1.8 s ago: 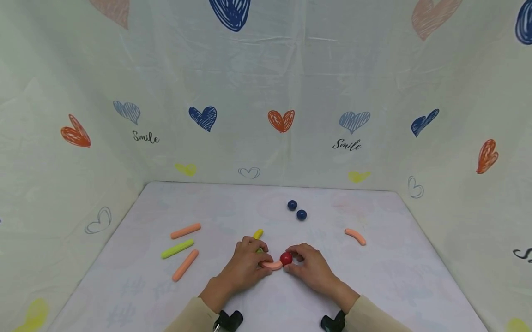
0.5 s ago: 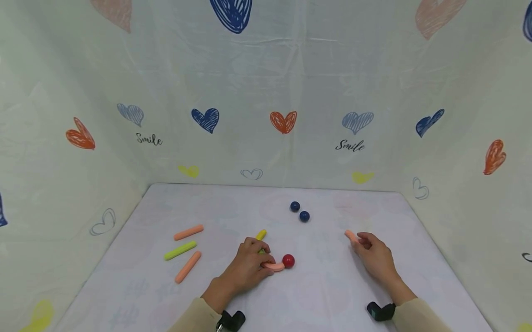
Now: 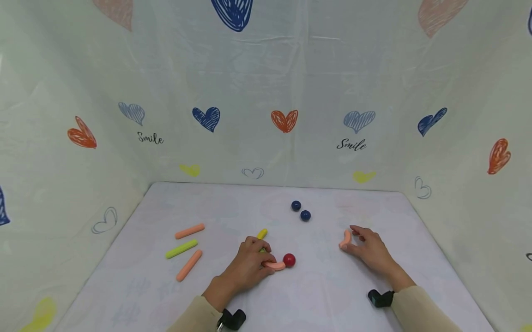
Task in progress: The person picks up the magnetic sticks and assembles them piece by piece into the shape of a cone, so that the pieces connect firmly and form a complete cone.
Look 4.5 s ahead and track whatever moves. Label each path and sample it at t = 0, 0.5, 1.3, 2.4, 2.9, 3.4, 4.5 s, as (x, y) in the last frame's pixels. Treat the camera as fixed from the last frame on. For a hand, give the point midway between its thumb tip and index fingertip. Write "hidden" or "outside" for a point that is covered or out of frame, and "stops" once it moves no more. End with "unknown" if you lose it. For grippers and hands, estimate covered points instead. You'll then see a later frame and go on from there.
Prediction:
curved peach magnetic stick: (347, 238) (346, 238) (342, 239) (303, 249) (301, 250) (299, 249) (297, 249)
left hand: (273, 271) (273, 271) (273, 271) (273, 271) (276, 275) (278, 278) (259, 244)
right hand: (345, 238) (343, 240) (339, 241) (296, 253) stops

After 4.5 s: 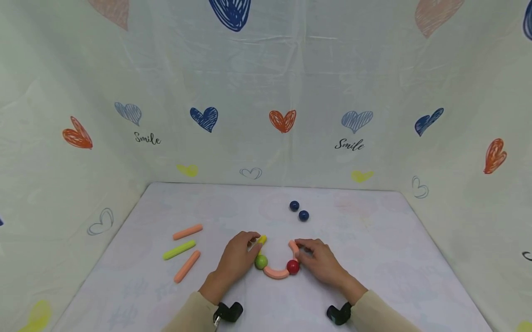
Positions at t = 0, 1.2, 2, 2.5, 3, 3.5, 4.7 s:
dark blue magnetic ball: (303, 216) (303, 216) (303, 216) (303, 215) (302, 216) (298, 222) (276, 240)
right hand: (292, 250) (284, 251) (302, 226) (302, 216) (300, 219) (295, 225) (272, 244)

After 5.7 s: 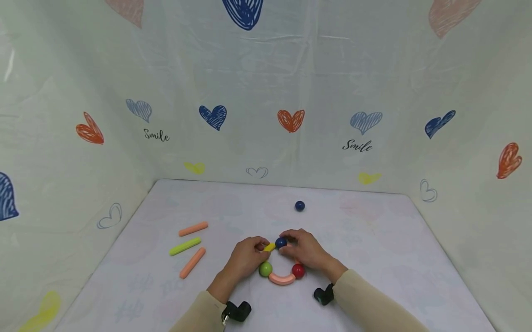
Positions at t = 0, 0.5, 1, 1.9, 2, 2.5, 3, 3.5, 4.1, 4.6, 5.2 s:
red magnetic ball: (298, 270) (298, 270) (298, 270) (300, 261) (301, 261) (301, 261) (300, 260) (300, 259) (300, 258) (301, 254) (300, 254)
curved peach magnetic stick: (282, 280) (282, 280) (282, 280) (286, 276) (287, 276) (287, 275) (286, 275) (287, 275) (287, 273) (287, 270) (287, 268)
left hand: (266, 253) (266, 253) (267, 253) (268, 273) (269, 273) (269, 272) (269, 272) (269, 271) (270, 270) (270, 267) (269, 266)
right hand: (277, 246) (277, 246) (279, 244) (295, 264) (296, 264) (295, 264) (295, 264) (295, 263) (295, 262) (296, 258) (296, 256)

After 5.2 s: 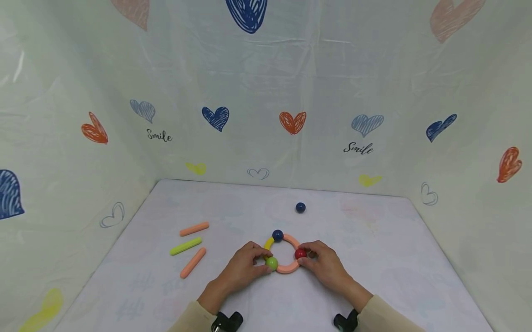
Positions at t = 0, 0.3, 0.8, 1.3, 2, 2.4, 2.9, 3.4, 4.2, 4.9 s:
curved peach magnetic stick: (293, 241) (293, 240) (292, 240) (292, 240) (292, 241) (291, 240) (289, 238) (286, 238) stops
curved yellow magnetic stick: (268, 245) (267, 248) (267, 248) (266, 248) (266, 249) (267, 248) (265, 248) (264, 251) (261, 255) (261, 257)
dark blue magnetic ball: (278, 236) (278, 236) (277, 236) (277, 236) (277, 236) (277, 236) (274, 235) (270, 236) (267, 239) (268, 241)
straight peach magnetic stick: (194, 263) (194, 263) (195, 261) (196, 260) (198, 261) (197, 261) (209, 246) (232, 237) (266, 224) (270, 227)
left hand: (270, 266) (258, 261) (217, 251) (189, 264) (191, 266) (190, 263) (202, 252) (229, 242) (263, 227) (267, 236)

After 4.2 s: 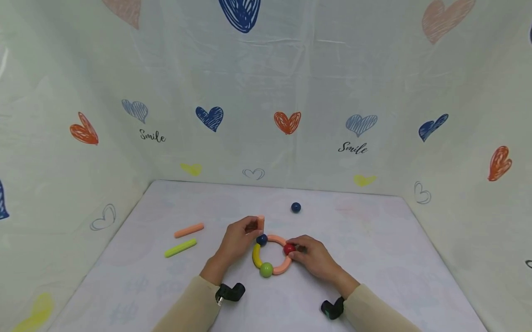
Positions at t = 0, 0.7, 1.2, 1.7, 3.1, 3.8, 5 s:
curved peach magnetic stick: (283, 267) (283, 268) (283, 267) (283, 267) (282, 268) (273, 265) (271, 267)
curved yellow magnetic stick: (256, 255) (256, 257) (256, 257) (256, 257) (255, 257) (259, 240) (260, 240)
green magnetic ball: (266, 269) (266, 269) (267, 269) (267, 270) (265, 270) (258, 256) (256, 255)
dark blue magnetic ball: (262, 240) (263, 241) (262, 241) (262, 240) (262, 240) (269, 233) (274, 234)
straight peach magnetic stick: (261, 224) (265, 228) (261, 228) (260, 227) (260, 227) (271, 219) (276, 220)
left hand: (258, 228) (262, 236) (260, 239) (260, 239) (259, 238) (256, 257) (249, 254)
right hand: (286, 251) (285, 251) (284, 250) (286, 250) (285, 251) (283, 255) (281, 262)

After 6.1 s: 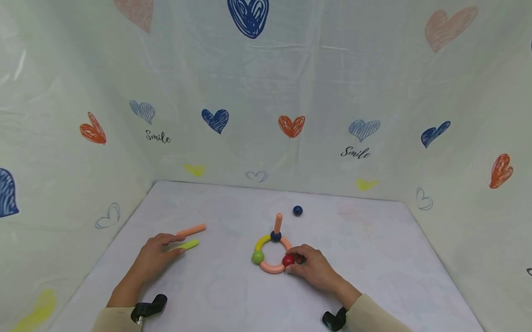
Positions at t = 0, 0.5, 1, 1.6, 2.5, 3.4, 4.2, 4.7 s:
red magnetic ball: (288, 261) (289, 260) (288, 260) (289, 260) (289, 260) (288, 260) (279, 270) (278, 270)
straight peach magnetic stick: (278, 222) (278, 223) (278, 223) (278, 222) (278, 222) (278, 222) (286, 228) (287, 230)
straight lime-green magnetic stick: (187, 245) (184, 247) (183, 239) (225, 228) (256, 242) (261, 245) (259, 239) (258, 236)
left hand: (179, 248) (178, 250) (178, 240) (220, 235) (255, 249) (258, 254) (252, 251) (252, 252)

